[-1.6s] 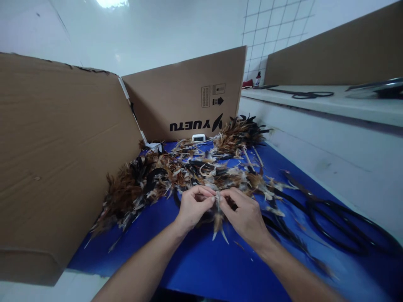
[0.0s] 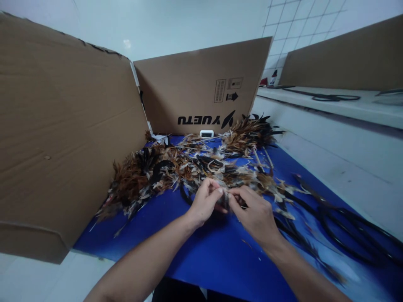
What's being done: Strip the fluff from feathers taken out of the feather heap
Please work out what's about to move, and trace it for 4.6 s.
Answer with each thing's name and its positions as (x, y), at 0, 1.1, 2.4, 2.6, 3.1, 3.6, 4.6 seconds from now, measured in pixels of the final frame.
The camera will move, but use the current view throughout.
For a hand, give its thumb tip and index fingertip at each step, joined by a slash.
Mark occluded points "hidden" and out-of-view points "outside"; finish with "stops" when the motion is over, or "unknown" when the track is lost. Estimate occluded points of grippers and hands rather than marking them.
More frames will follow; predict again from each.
brown feather with grey-white fluff: (225, 198) (224, 198) (215, 199) (193, 192) (215, 215) stops
left hand: (227, 189)/(219, 189) (224, 188)/(217, 191) (226, 186)/(223, 188) (201, 175)/(198, 173) (154, 155)/(156, 158) (224, 223)/(227, 205) (221, 195)/(225, 192)
right hand: (231, 196)/(228, 196) (234, 195)/(232, 197) (237, 190)/(236, 188) (237, 191)/(235, 190) (237, 191)/(234, 191) (240, 188)/(237, 190) (240, 186)/(239, 186)

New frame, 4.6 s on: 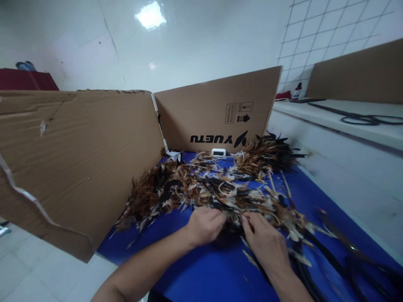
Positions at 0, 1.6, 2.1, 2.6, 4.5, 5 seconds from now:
left hand: (224, 223)/(229, 220) (179, 170)/(181, 168) (181, 167)/(183, 167) unknown

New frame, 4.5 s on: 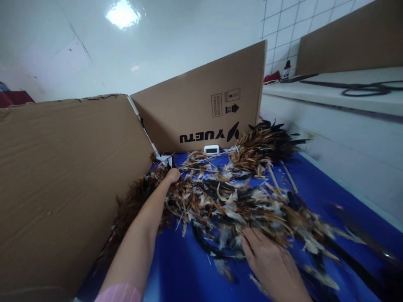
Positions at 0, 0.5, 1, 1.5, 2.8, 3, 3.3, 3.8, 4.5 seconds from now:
left hand: (182, 175)/(181, 171) (175, 170)/(175, 169) (172, 176)/(172, 174) (164, 184)/(163, 179) (179, 171)/(178, 168) unknown

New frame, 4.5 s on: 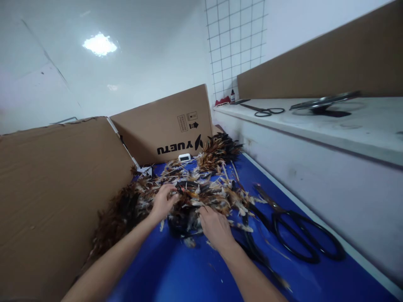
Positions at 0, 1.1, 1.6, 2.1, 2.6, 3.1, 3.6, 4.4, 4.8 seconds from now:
thin dark feather with pale quill: hidden hidden hidden hidden hidden (205, 174) (197, 215) (190, 227) (191, 230)
left hand: (178, 196)/(178, 192) (185, 225)/(189, 215) (199, 243)/(202, 229) (197, 238)/(199, 233) (196, 236)/(199, 233) (194, 233)/(198, 228) (183, 223)/(189, 222) (188, 224)/(191, 232) (191, 230)/(194, 239)
right hand: (203, 214)/(201, 215) (215, 208)/(216, 197) (207, 203)/(204, 198) (207, 173)/(205, 173) (207, 174)/(210, 176) (205, 173)/(207, 175) (201, 213)/(200, 215) (194, 224)/(190, 221) (194, 230)/(191, 231)

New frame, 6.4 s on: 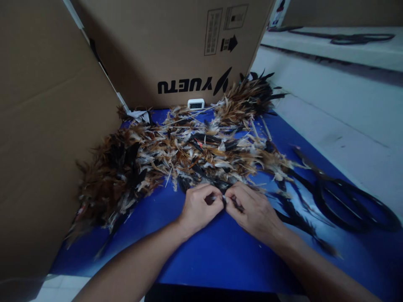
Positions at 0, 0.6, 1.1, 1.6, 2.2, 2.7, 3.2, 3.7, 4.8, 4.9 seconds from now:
thin dark feather with pale quill: (224, 199) (226, 199) (224, 200) (224, 197) (222, 194) (226, 194) (221, 192) (221, 194) (221, 190) (222, 190)
left hand: (218, 197)/(223, 200) (222, 200)/(226, 198) (217, 197)/(222, 200) (221, 198)/(225, 194) (217, 188)/(216, 190) (222, 194)/(224, 194) (217, 187)/(213, 191) (220, 189)/(216, 193) stops
right hand: (230, 197)/(228, 200) (231, 197)/(229, 201) (230, 198)/(228, 202) (231, 198)/(230, 201) (233, 197)/(231, 200) (233, 197)/(230, 200) (233, 196)/(231, 200) (228, 198)/(218, 190) (228, 192)/(221, 187) (228, 192)/(221, 189)

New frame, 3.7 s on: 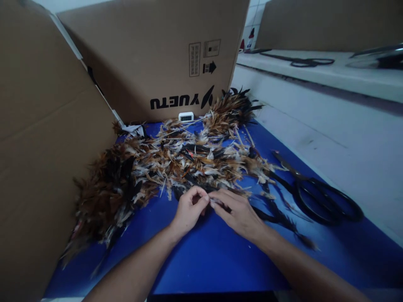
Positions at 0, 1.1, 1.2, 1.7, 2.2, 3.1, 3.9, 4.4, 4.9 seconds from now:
thin dark feather with pale quill: (211, 200) (211, 196) (212, 196) (212, 196) (210, 197) (214, 197) (220, 204) hidden hidden
left hand: (209, 196)/(206, 199) (209, 195)/(207, 200) (209, 195)/(207, 200) (207, 195)/(206, 200) (208, 195)/(208, 200) (208, 198)/(208, 203) (214, 201)/(213, 208) (219, 219)/(229, 216) (237, 246)/(244, 220)
right hand: (217, 203)/(208, 197) (217, 198)/(210, 194) (217, 198)/(210, 195) (218, 197)/(218, 200) (214, 198)/(211, 197) (223, 190)/(223, 188) (284, 170)/(282, 166) (250, 196)/(244, 192) (259, 189)/(263, 193)

